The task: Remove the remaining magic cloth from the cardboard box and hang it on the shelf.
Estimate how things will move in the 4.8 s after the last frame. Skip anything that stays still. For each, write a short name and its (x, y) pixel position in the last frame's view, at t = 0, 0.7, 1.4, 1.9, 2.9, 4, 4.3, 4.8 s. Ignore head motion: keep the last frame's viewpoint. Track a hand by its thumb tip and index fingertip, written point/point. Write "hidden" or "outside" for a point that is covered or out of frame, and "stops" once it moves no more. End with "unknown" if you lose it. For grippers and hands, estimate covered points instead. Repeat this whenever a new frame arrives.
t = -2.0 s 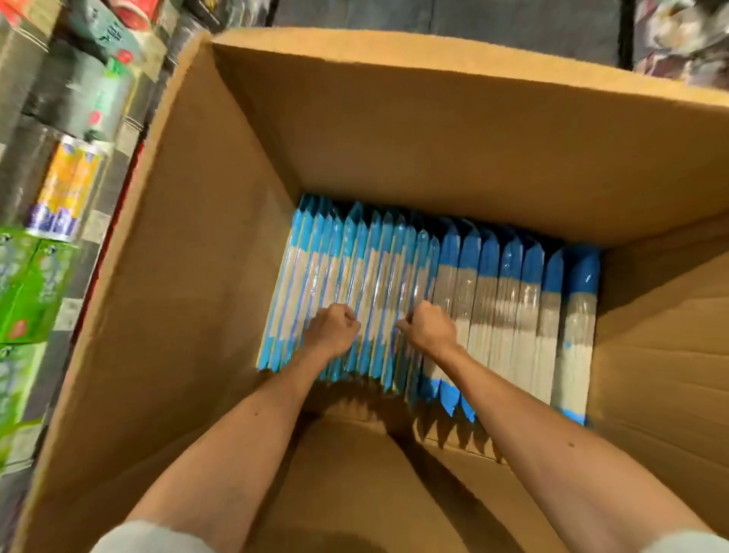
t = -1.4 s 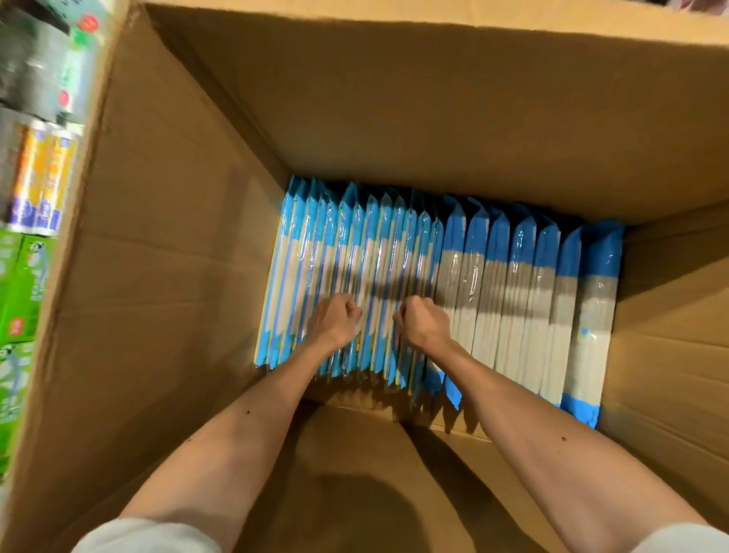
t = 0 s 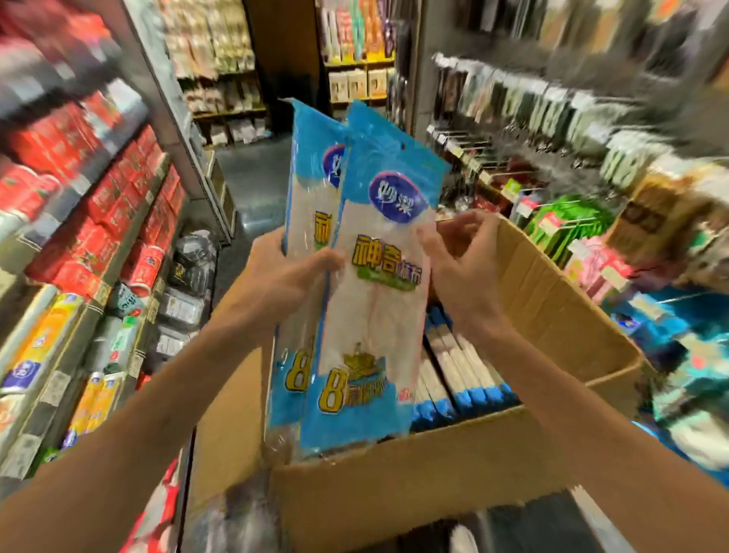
light-blue magic cloth pack: (370, 285) outside outside outside outside outside stops
light-blue magic cloth pack: (305, 279) outside outside outside outside outside outside outside
left hand: (343, 258)/(340, 246) outside outside outside outside outside outside outside
right hand: (418, 225)/(446, 218) outside outside outside outside outside outside outside

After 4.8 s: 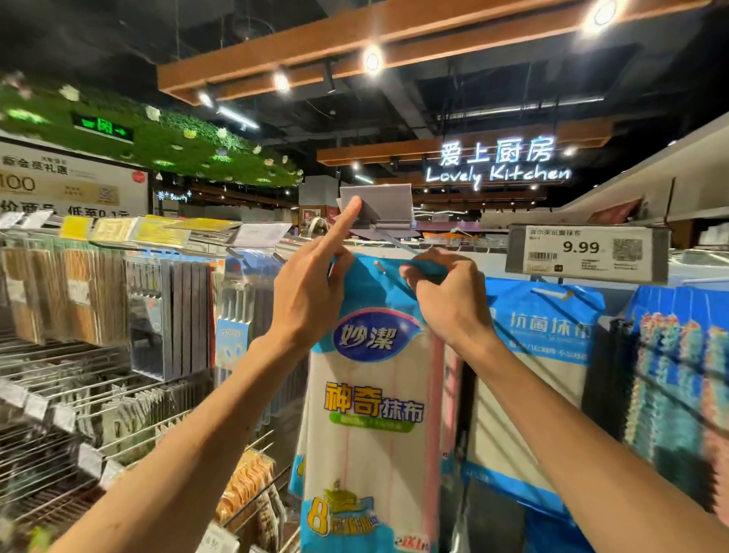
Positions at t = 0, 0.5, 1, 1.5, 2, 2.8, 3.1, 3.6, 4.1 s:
light-blue magic cloth pack: (374, 410) (403, 376) (420, 367) (430, 343) stops
9.99 price tag with red sign: (377, 206) (369, 235) stops
left hand: (343, 253)/(344, 197) (376, 321)/(343, 288) (397, 316)/(373, 288) (382, 444)/(374, 441) unknown
right hand: (406, 264)/(412, 255) (428, 352)/(458, 317) (436, 349)/(461, 313) (488, 488)/(509, 461) unknown

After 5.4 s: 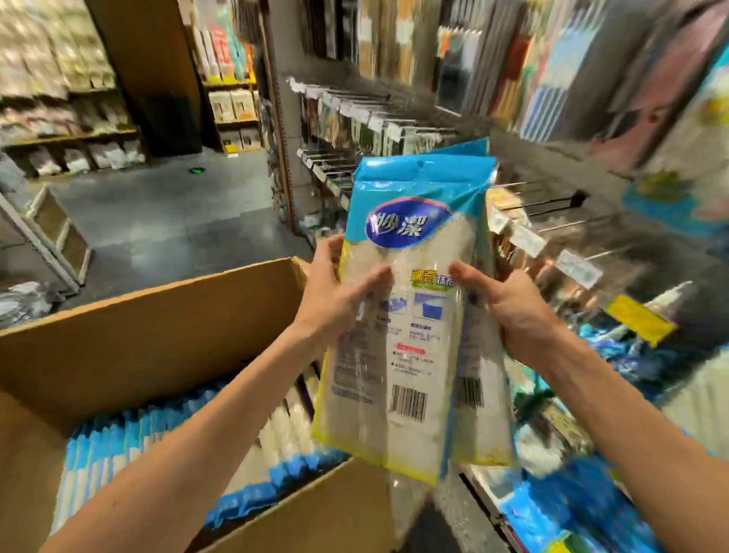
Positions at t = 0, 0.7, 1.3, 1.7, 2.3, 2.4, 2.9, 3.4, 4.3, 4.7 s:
light-blue magic cloth pack: (484, 331) outside (651, 172) (660, 157) outside outside outside outside outside outside
light-blue magic cloth pack: (399, 319) (607, 247) (576, 179) (587, 151) (565, 118) (587, 100) (596, 46) (617, 35) (685, 80) outside
left hand: (388, 271)/(355, 242) (609, 183)/(632, 146) (660, 79)/(650, 99) (700, 56)/(688, 76) (617, 35)/outside (636, 1)/(656, 5) outside outside outside unknown
right hand: (444, 264)/(446, 269) outside (674, 112)/(710, 85) outside outside outside outside outside outside outside

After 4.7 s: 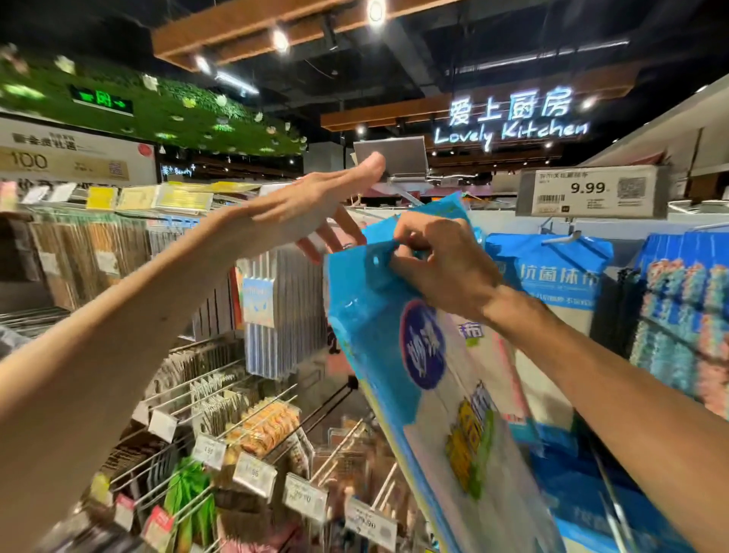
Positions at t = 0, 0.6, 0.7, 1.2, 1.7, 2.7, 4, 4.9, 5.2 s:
light-blue magic cloth pack: (439, 399) (414, 355) (399, 355) (410, 335) (388, 339) (410, 315) stops
9.99 price tag with red sign: (390, 160) (391, 160) (391, 160) (394, 159) (385, 190) stops
right hand: (387, 248)/(395, 256) (422, 204)/(427, 221) (422, 198)/(423, 212) (434, 196)/(435, 201) (413, 294)/(436, 263) (464, 429)/(477, 393) unknown

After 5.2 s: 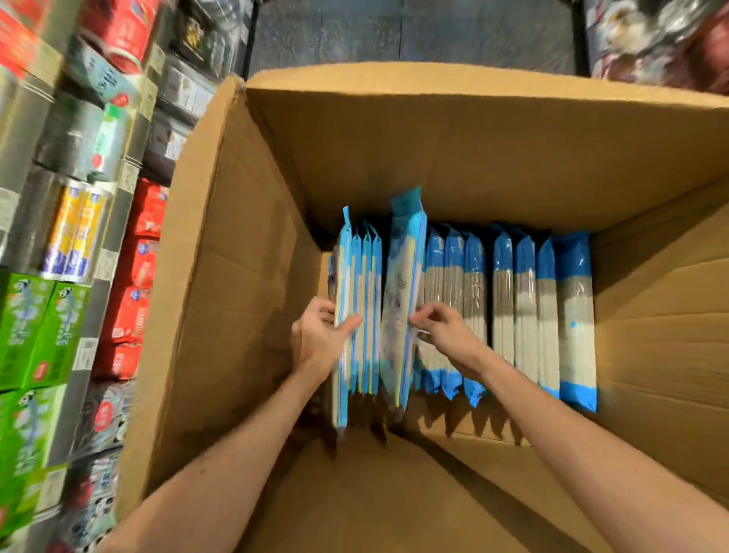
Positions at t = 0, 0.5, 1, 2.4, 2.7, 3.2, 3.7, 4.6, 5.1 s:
light-blue magic cloth pack: (403, 302) (658, 405) hidden hidden hidden hidden hidden hidden hidden
light-blue magic cloth pack: (342, 319) (581, 454) hidden hidden hidden hidden hidden hidden hidden
left hand: (359, 315)/(337, 315) (660, 466)/(599, 352) unknown
right hand: (410, 318)/(415, 323) (673, 387)/(657, 401) unknown

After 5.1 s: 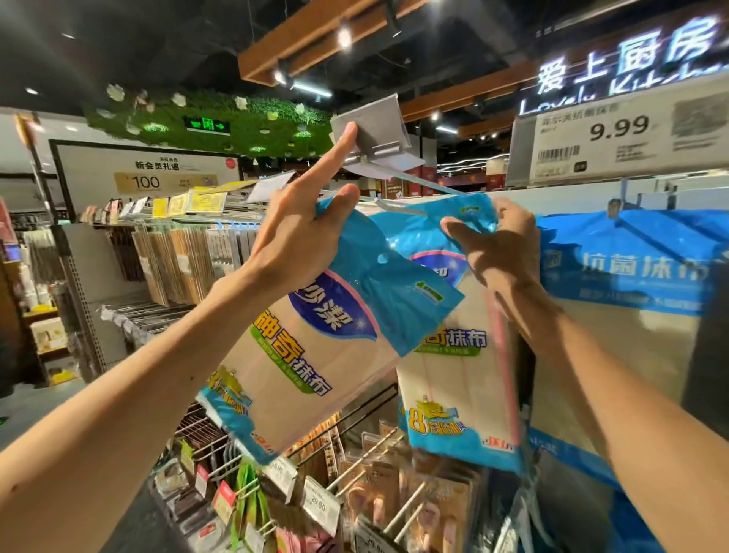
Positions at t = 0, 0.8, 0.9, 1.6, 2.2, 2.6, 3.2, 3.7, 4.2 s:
light-blue magic cloth pack: (456, 336) (484, 378) (484, 378) (484, 378) (484, 378) hidden hidden hidden hidden
light-blue magic cloth pack: (313, 336) (387, 361) (388, 358) (405, 358) (437, 338) (429, 363) hidden hidden hidden
9.99 price tag with red sign: (371, 132) (369, 135) (371, 133) (353, 149) (364, 179) (364, 179) hidden hidden hidden
left hand: (351, 184)/(347, 120) (355, 186)/(338, 121) (356, 182)/(339, 117) (364, 230)/(305, 169) (413, 265)/(388, 236) (302, 495)/(283, 489) unknown
right hand: (438, 213)/(463, 218) (398, 188)/(404, 196) (395, 185)/(403, 196) (426, 230)/(471, 203) (471, 267)/(505, 254) outside/(400, 513) unknown

